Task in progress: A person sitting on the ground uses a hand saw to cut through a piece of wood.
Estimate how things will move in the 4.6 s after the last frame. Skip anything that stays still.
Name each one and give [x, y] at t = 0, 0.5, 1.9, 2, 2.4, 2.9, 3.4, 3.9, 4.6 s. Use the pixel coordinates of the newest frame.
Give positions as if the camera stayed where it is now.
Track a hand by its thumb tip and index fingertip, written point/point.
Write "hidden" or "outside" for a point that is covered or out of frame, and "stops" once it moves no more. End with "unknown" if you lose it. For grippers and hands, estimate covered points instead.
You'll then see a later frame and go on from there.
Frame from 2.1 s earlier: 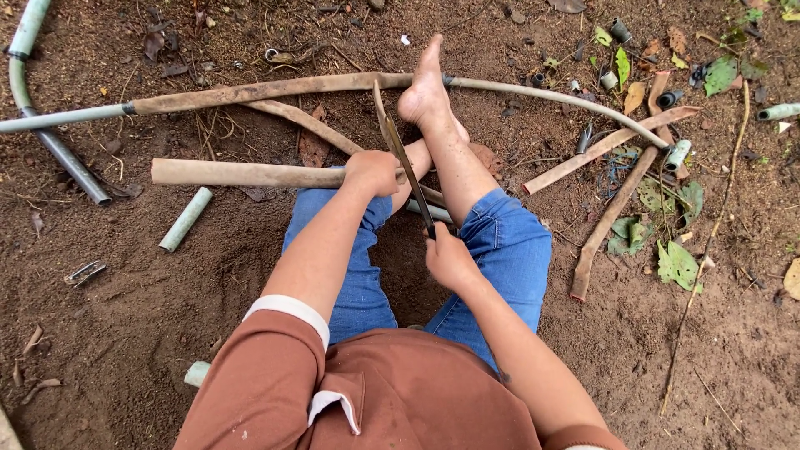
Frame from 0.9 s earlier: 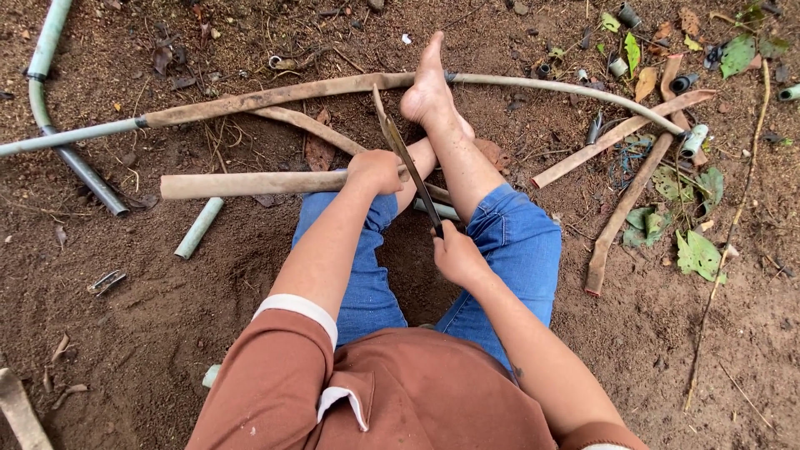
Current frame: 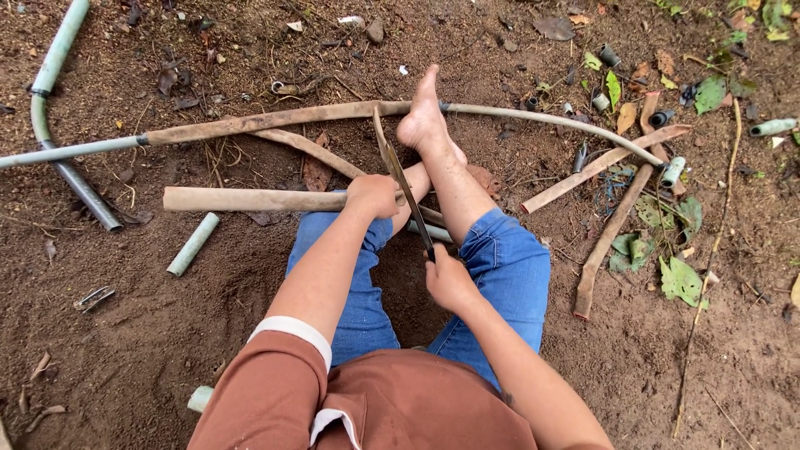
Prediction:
thick straight tan stick: [282, 200] [284, 200] [267, 206] [268, 202] [278, 204] [280, 200] [280, 201] [278, 202] [285, 201]
right hand: [431, 263]/[429, 256] [431, 261]/[429, 254] [415, 240]/[418, 230] [419, 250]/[420, 244] [415, 245]/[418, 242] [425, 232]/[422, 229] [426, 232]/[424, 228] [426, 232]/[423, 230] [434, 249]/[431, 248]

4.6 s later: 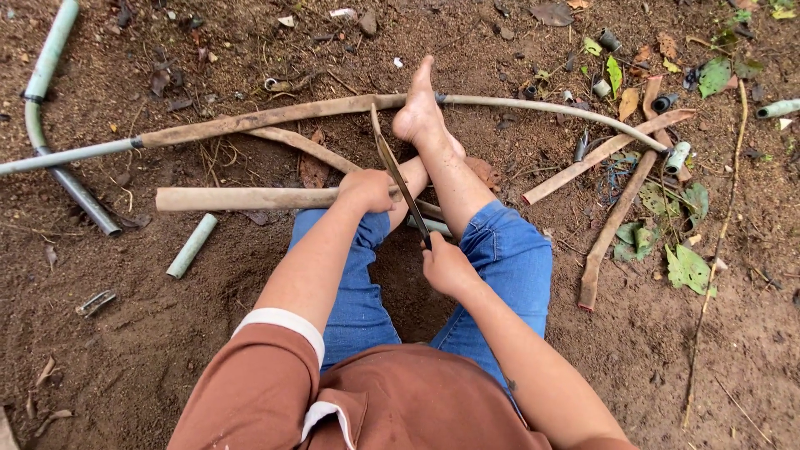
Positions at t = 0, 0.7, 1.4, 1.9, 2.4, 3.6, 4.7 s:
hand saw with dark handle: [402, 186] [392, 172] [402, 196] [401, 190] [404, 189] [392, 175] [395, 166]
thick straight tan stick: [278, 198] [272, 199] [272, 197] [274, 195] [275, 192] [258, 193] [266, 189]
right hand: [429, 246]/[427, 245] [419, 225]/[417, 225] [425, 251]/[423, 248] [425, 250]/[425, 239] [423, 253]/[422, 247] [409, 233]/[409, 231] [411, 226]/[411, 223]

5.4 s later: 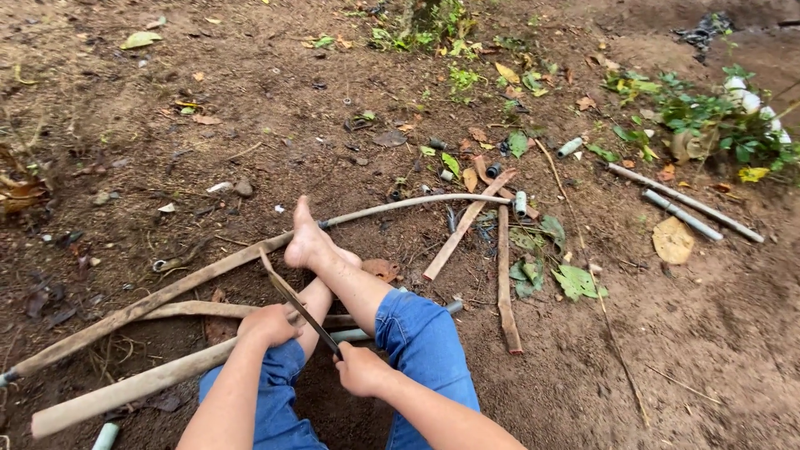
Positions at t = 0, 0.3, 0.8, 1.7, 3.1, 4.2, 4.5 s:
hand saw with dark handle: [308, 316] [287, 298] [285, 295] [293, 307] [298, 308] [302, 313] [295, 303]
right hand: [341, 364]/[339, 363] [317, 336]/[320, 336] [319, 339]/[323, 337] [329, 354]/[328, 353] [331, 353]/[331, 353] [334, 352]/[334, 356] [321, 339]/[323, 341]

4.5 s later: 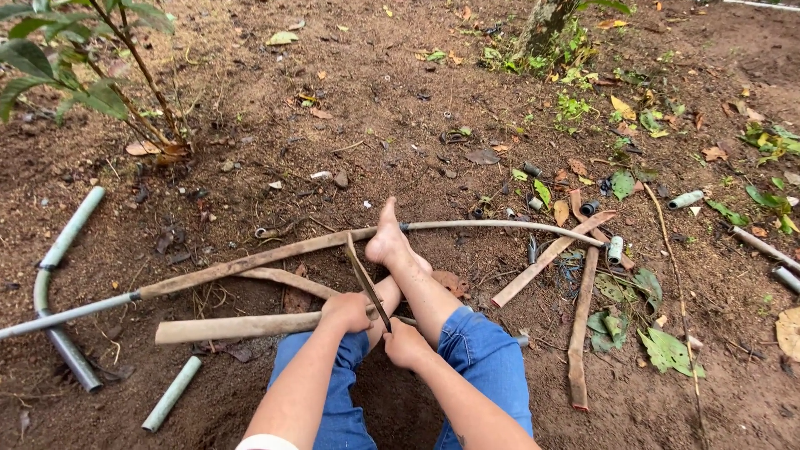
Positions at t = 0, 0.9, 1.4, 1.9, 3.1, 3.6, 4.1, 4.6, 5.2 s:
right hand: [389, 332]/[389, 335] [387, 339]/[389, 343] [392, 346]/[395, 344] [395, 360]/[396, 363] [400, 352]/[395, 323] [392, 338]/[387, 316] stops

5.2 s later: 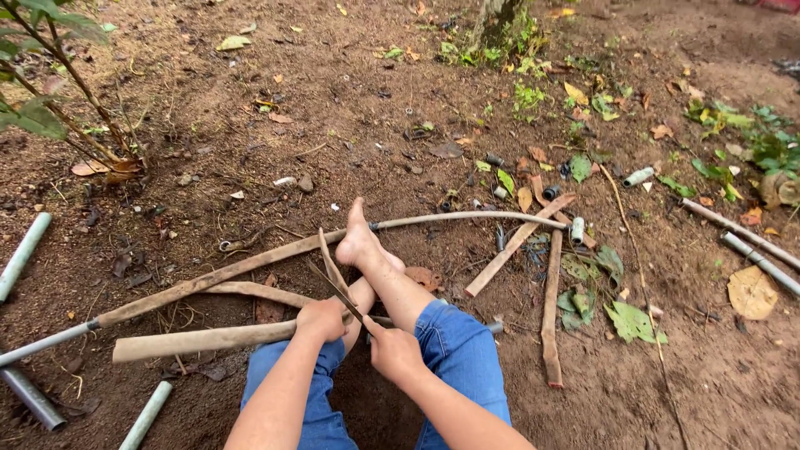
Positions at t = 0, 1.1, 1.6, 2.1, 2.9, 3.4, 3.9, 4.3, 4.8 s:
hand saw with dark handle: [340, 294] [345, 301] [347, 302] [348, 301] [349, 302] [351, 304] [360, 317] [350, 299] [346, 299]
right hand: [378, 341]/[368, 319] [381, 349]/[374, 324] [384, 350]/[376, 326] [389, 353]/[381, 328] [382, 350]/[375, 325] [388, 353]/[380, 329] [400, 366]/[393, 341] [383, 347]/[376, 323] [377, 344]/[370, 320]

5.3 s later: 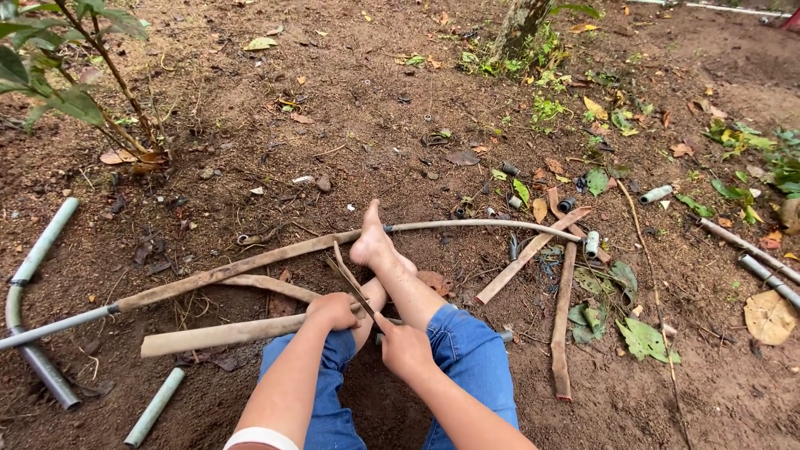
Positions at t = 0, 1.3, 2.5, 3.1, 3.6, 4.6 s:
hand saw with dark handle: [356, 294] [369, 305] [357, 292] [351, 287] [355, 292] [357, 294]
right hand: [388, 337]/[381, 314] [405, 360]/[398, 334] [388, 336]/[382, 315] [380, 328]/[374, 308] [386, 336]/[379, 314] [387, 335]/[379, 315]

